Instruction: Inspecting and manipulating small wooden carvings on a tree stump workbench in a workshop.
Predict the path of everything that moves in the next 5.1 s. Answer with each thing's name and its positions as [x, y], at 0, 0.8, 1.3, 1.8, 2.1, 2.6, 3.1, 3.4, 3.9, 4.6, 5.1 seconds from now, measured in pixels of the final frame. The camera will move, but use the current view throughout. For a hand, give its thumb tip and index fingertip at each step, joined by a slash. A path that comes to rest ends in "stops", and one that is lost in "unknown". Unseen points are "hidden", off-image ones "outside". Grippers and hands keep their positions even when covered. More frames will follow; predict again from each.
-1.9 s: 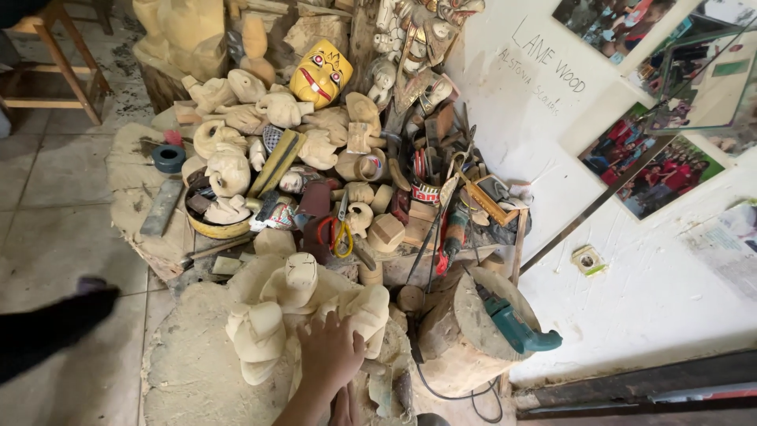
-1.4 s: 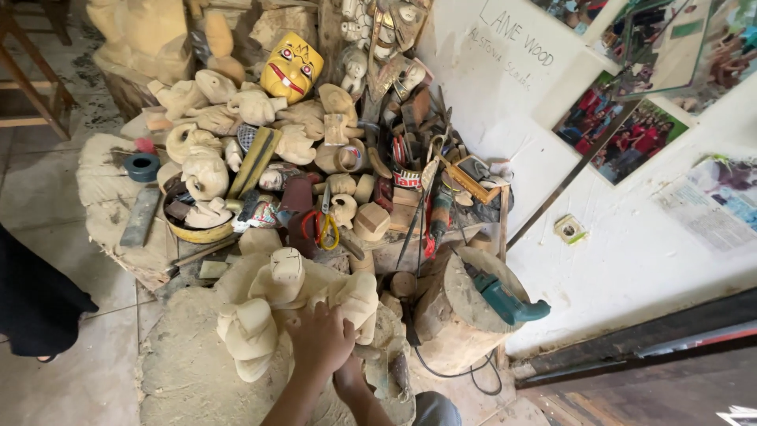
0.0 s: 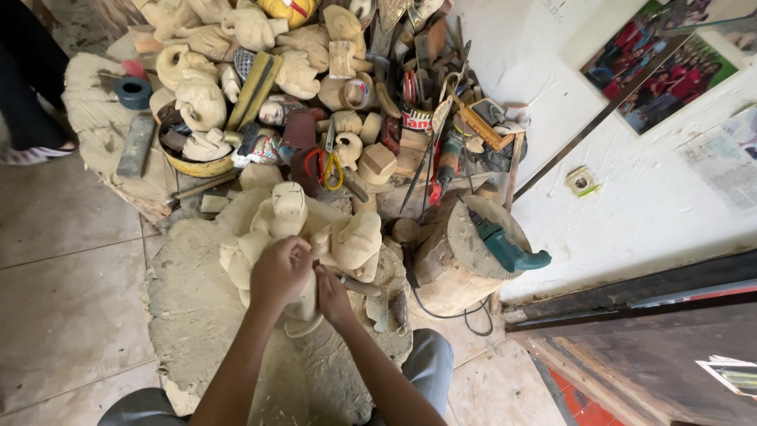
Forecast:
rounded pale wooden carving: [302, 303] [303, 296] [302, 290] [294, 281] [301, 287] [301, 290] [300, 293] [302, 293] [300, 293] stops
left hand: [311, 256]/[310, 253] [296, 251]/[300, 253] [295, 250]/[300, 254] [288, 249]/[296, 254] [288, 248]/[295, 254] [294, 269]/[295, 266] [281, 285]/[279, 279] [278, 285]/[283, 277] stops
right hand: [317, 267]/[310, 260] [310, 260]/[297, 253] [323, 290]/[316, 267] [307, 276]/[301, 255] [321, 281]/[316, 266] [320, 286]/[322, 284] [334, 300]/[327, 284] [341, 295]/[329, 285] [340, 298]/[327, 284] [327, 295]/[311, 285] [321, 279]/[300, 270]

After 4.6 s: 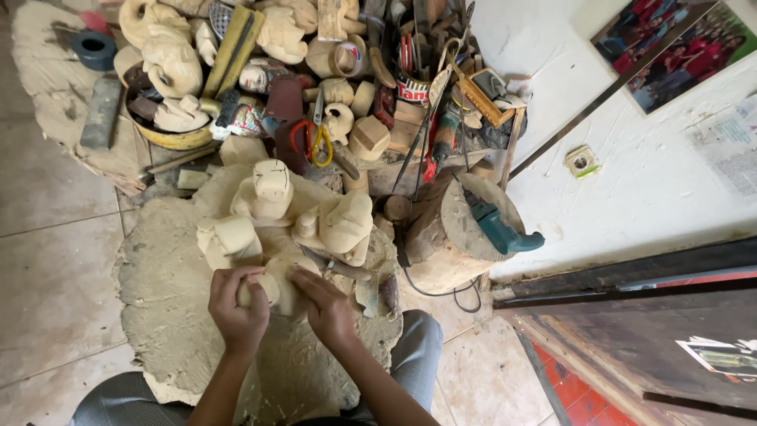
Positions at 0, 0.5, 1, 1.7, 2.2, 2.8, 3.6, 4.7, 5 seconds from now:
small pale blue sandpaper piece: hidden hidden hidden hidden [311, 281] [299, 290] [301, 281] [314, 279] [322, 281]
left hand: [249, 277]/[260, 269] [251, 275]/[263, 268] [251, 280]/[261, 270] [245, 277]/[255, 268] [238, 279]/[252, 270] [262, 283]/[252, 274] [272, 288]/[252, 279] stops
right hand: [312, 285]/[295, 274] [305, 267]/[281, 258] [295, 258]/[282, 252] [307, 282]/[293, 271] [319, 295]/[307, 286] [313, 307]/[300, 295] [312, 302]/[297, 286] [320, 304]/[302, 295] [329, 304]/[312, 293]

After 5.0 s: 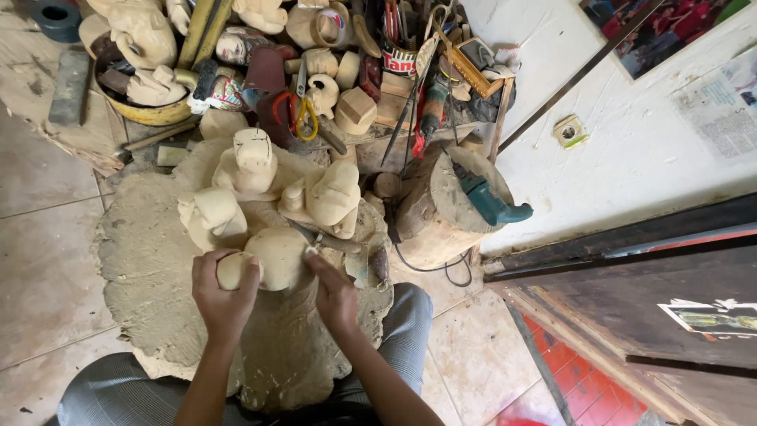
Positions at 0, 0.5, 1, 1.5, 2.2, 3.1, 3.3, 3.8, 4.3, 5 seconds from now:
small pale blue sandpaper piece: [310, 251] [295, 257] [309, 241] [302, 261] [311, 283] [311, 283] [311, 283] [311, 283] [312, 288] hidden
left hand: [255, 261]/[238, 254] [261, 258]/[248, 249] [264, 256]/[249, 246] [265, 260]/[255, 247] [250, 260]/[241, 247] stops
right hand: [318, 273]/[299, 262] [314, 275]/[296, 264] [316, 263]/[300, 248] [311, 285]/[299, 267] [333, 263]/[333, 253] [322, 254]/[321, 249] [322, 251]/[322, 245] [282, 250]/[277, 241] [301, 277]/[310, 253] [285, 256]/[272, 246]

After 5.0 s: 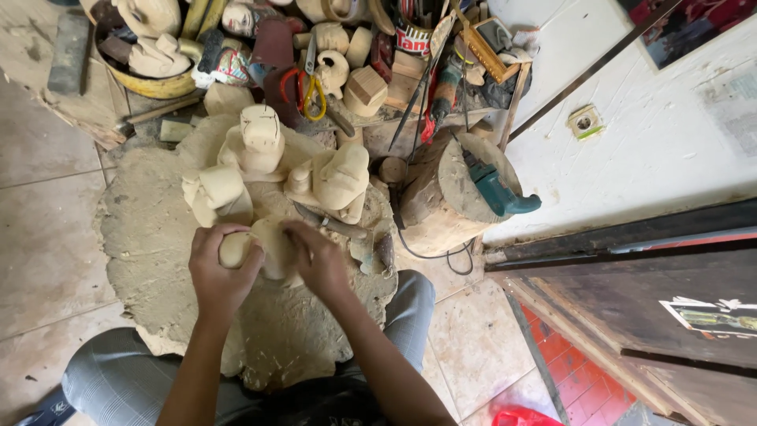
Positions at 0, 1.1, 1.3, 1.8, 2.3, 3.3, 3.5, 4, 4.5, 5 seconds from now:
right hand: [292, 240]/[279, 229] [306, 253]/[291, 241] [317, 239]/[301, 229] [283, 235]/[278, 226] [300, 254]/[297, 225] [274, 247]/[269, 221] [267, 223]/[259, 211] [284, 250]/[275, 228] [306, 233]/[296, 226] [290, 235]/[281, 222]

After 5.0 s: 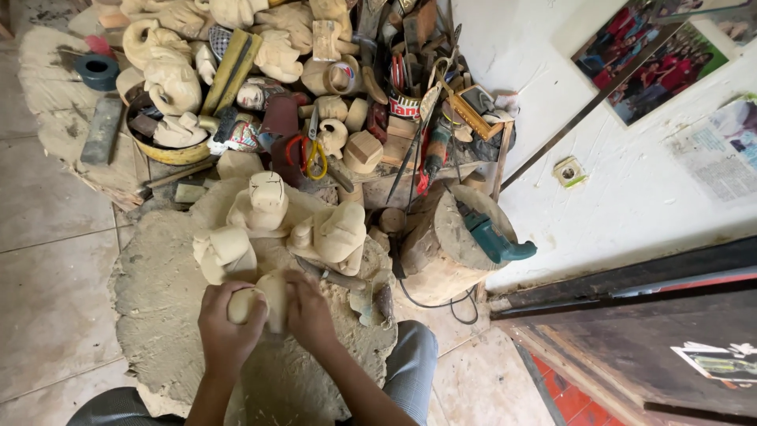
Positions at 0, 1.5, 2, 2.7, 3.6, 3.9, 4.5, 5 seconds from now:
left hand: [262, 299]/[251, 290] [251, 293]/[256, 289] [248, 295]/[252, 290] [267, 289]/[268, 281] [260, 291]/[263, 285] stops
right hand: [292, 289]/[284, 278] [273, 294]/[267, 276] [279, 311]/[275, 281] [281, 284]/[275, 269] [271, 268]/[264, 267] [275, 287]/[269, 271] [284, 297]/[281, 275] [286, 275]/[274, 268]

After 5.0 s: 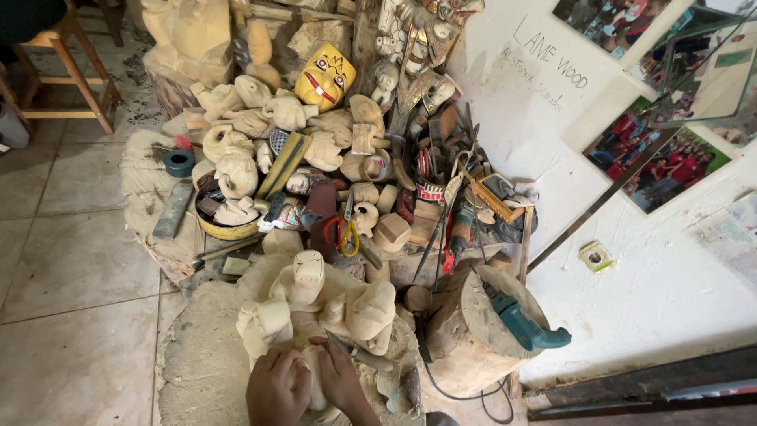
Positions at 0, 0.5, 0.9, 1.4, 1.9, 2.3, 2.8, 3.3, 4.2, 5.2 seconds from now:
right hand: [322, 349]/[311, 341] [328, 371]/[322, 350] [341, 365]/[332, 345] [339, 362]/[331, 344] [331, 361]/[324, 347] [329, 353]/[318, 345] [328, 352]/[320, 343] [317, 354]/[306, 342] [321, 361]/[321, 344] [331, 357]/[327, 340]

